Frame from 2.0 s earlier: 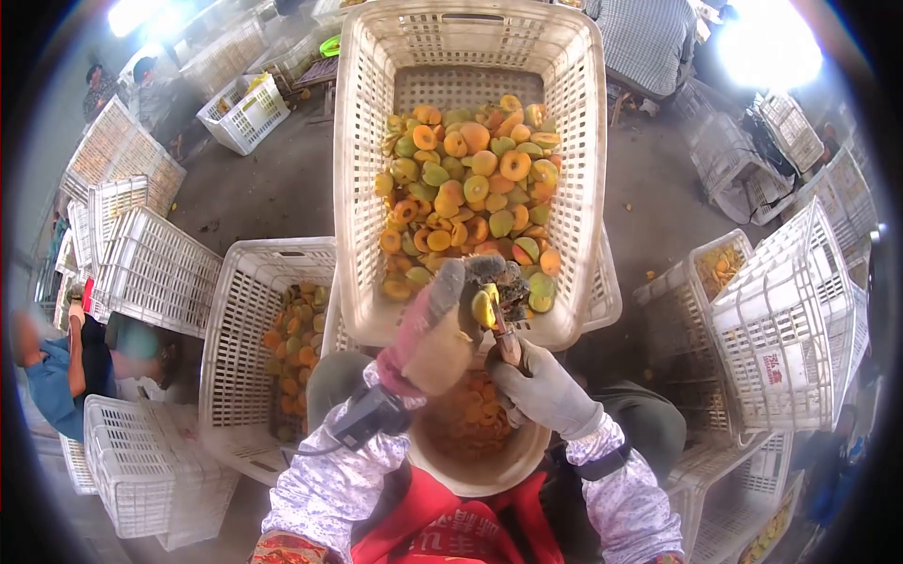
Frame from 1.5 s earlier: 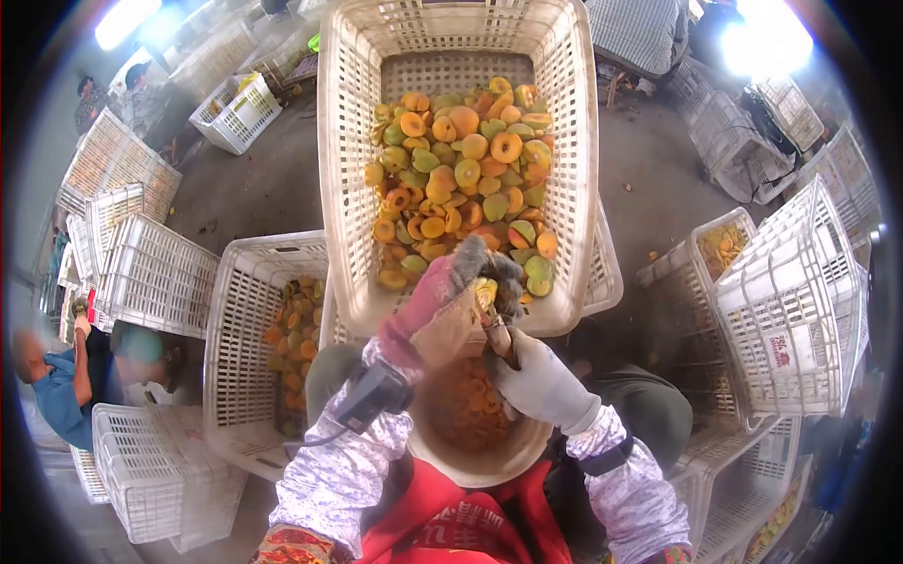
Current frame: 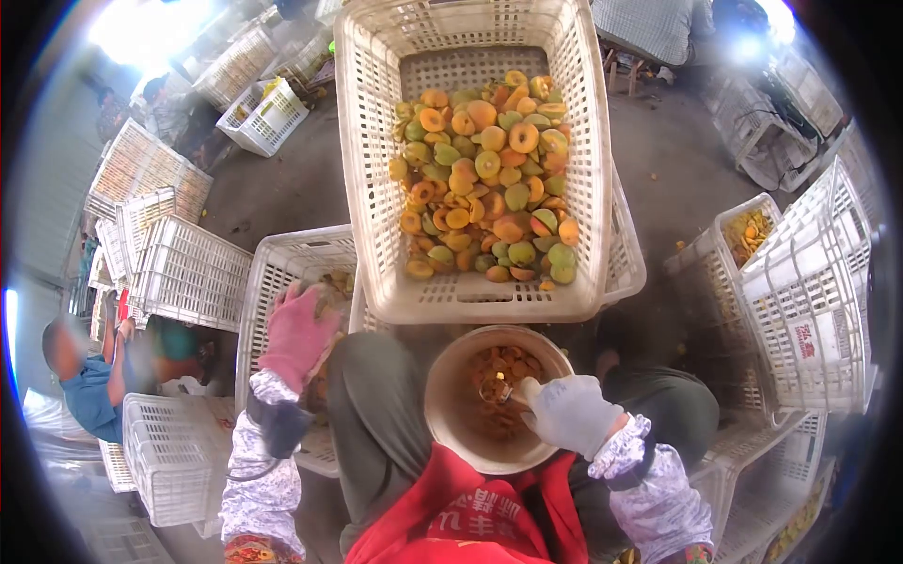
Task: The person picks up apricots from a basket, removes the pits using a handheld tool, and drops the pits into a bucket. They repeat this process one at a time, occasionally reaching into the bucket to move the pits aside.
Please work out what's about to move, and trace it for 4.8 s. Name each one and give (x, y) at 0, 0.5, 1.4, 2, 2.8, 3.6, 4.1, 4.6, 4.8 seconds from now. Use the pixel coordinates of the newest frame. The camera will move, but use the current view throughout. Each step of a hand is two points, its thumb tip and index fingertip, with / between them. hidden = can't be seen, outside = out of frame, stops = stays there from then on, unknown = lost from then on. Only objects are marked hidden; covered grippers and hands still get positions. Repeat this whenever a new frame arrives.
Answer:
metal pitting tool with wooden handle: (514, 393) (526, 368) (531, 358) (531, 331) (536, 290) (583, 297) (556, 286) (535, 302) (527, 300)
orange apricot half: hidden hidden hidden (454, 211) (477, 275) hidden hidden hidden hidden
yellow apricot half: hidden hidden hidden hidden hidden hidden (490, 214) (516, 277) (509, 274)
left hand: (331, 296)/(329, 280) (470, 228)/(455, 212) (476, 187)/(466, 154) (442, 233)/(450, 216) (469, 269)/(480, 246) (474, 178)/(460, 177) (468, 216)/(481, 198) (505, 286)/(512, 257) (500, 281)/(508, 251)
right hand: (527, 412)/(539, 395) (548, 383)/(557, 377) (553, 376)/(560, 368) (542, 354)/(552, 334) (533, 313)/(548, 301) (577, 323)/(591, 301) (556, 313)/(570, 302) (543, 330)/(556, 304) (529, 330)/(543, 305)

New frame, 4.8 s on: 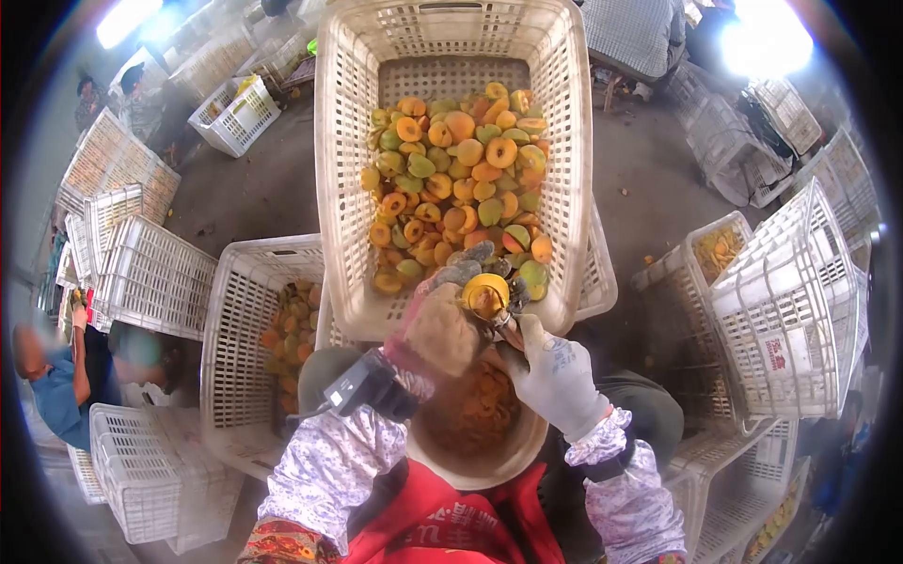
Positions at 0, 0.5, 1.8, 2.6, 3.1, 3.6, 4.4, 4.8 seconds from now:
metal pitting tool with wooden handle: (504, 321) (485, 328) (500, 397) (514, 348) (525, 352) (553, 340) (494, 336) (487, 342)
yellow apricot half: (485, 295) (468, 302) hidden hidden hidden hidden hidden hidden
orange apricot half: hidden hidden hidden (445, 236) (302, 325) hidden hidden hidden
orange apricot half: hidden hidden hidden hidden hidden hidden (466, 306) (434, 298)
left hand: (476, 302)/(484, 270) (447, 280)/(471, 258) (423, 272)/(420, 245) (420, 236)/(443, 222) (299, 296)/(296, 262) (405, 208)/(387, 193) (443, 306)/(462, 288) (412, 284)/(436, 262)
right hand: (505, 351)/(520, 326) (487, 361)/(499, 328) (510, 415)/(520, 402) (520, 373)/(535, 354) (529, 376)/(546, 354) (560, 367)/(570, 345) (492, 362)/(502, 346) (487, 358)/(489, 331)

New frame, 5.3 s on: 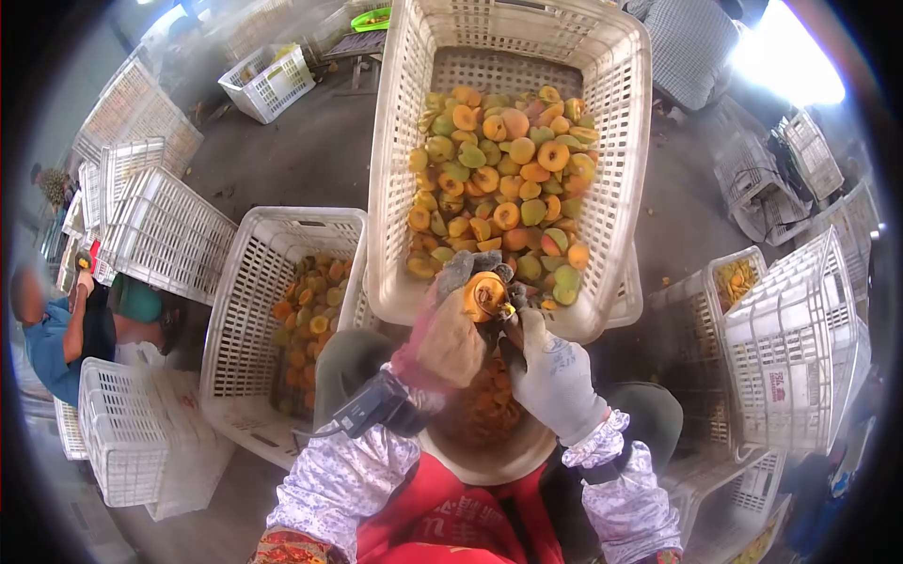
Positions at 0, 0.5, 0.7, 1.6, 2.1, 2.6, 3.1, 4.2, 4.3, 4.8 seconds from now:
metal pitting tool with wooden handle: (508, 316) (499, 334) (496, 345) (516, 416) (531, 378) (527, 373) (531, 348) (504, 367) (502, 373) (514, 411)
orange apricot half: (484, 296) (484, 302) (493, 313) hidden hidden hidden hidden hidden hidden hidden
yellow-orange apricot half: hidden hidden hidden hidden hidden (483, 256) (499, 323) (498, 338) (497, 344) hidden
apricot pit with orange flesh: hidden hidden hidden (498, 409) (512, 367) hidden hidden hidden hidden hidden
left hand: (467, 276)/(494, 264) (463, 262)/(494, 275) (475, 263)/(506, 290) (342, 285)/(331, 256) (479, 280)/(473, 261) (465, 256)/(478, 240) (483, 306)/(512, 289) (479, 296)/(508, 318) (487, 297)/(516, 323) (344, 285)/(335, 254)
right hand: (513, 349)/(524, 318) (496, 370)/(503, 332) (498, 383)/(492, 362) (525, 422)/(539, 412) (532, 397)/(548, 392) (532, 385)/(546, 373) (536, 378)/(546, 363) (507, 399)/(504, 387) (503, 416)/(502, 417) (527, 430)/(541, 414)

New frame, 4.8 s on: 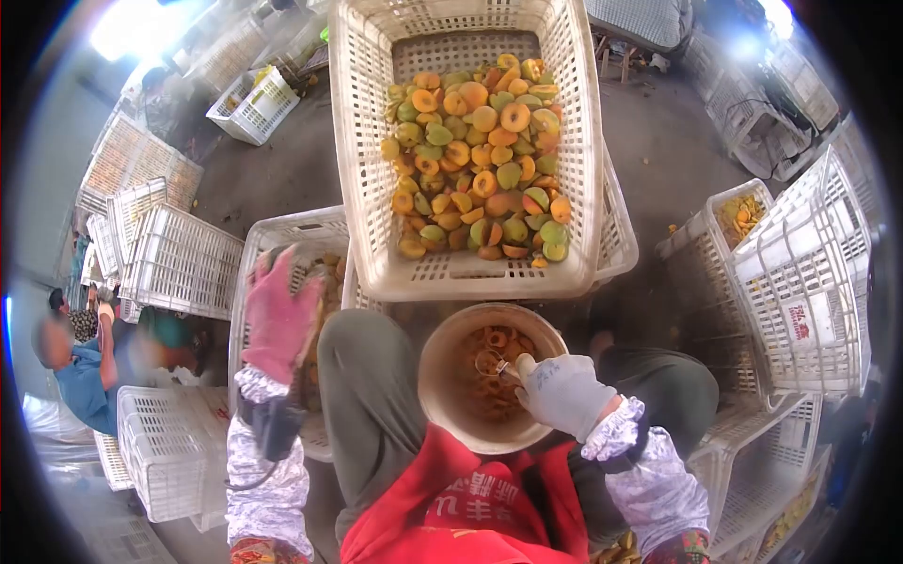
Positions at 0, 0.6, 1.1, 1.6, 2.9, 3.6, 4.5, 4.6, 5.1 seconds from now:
metal pitting tool with wooden handle: (506, 371) (540, 296) (519, 281) (505, 283) (490, 371) (571, 287) (507, 294) (504, 292) (499, 305)
yellow-green apricot half: hidden (482, 232) (499, 258) (488, 264) (366, 278) hidden hidden hidden hidden
left hand: (321, 268)/(312, 243) (458, 222)/(467, 221) (482, 273)/(482, 241) (486, 269)/(493, 239) (343, 245)/(371, 222) (497, 235)/(489, 225) (450, 258)/(474, 257) (457, 260)/(479, 254) (477, 271)/(487, 241)
right hand: (521, 389)/(535, 372) (547, 322)/(561, 303) (525, 309)/(537, 286) (508, 316)/(517, 287) (498, 394)/(507, 384) (576, 312)/(592, 302) (515, 322)/(523, 291) (513, 321)/(521, 291) (511, 336)/(515, 307)

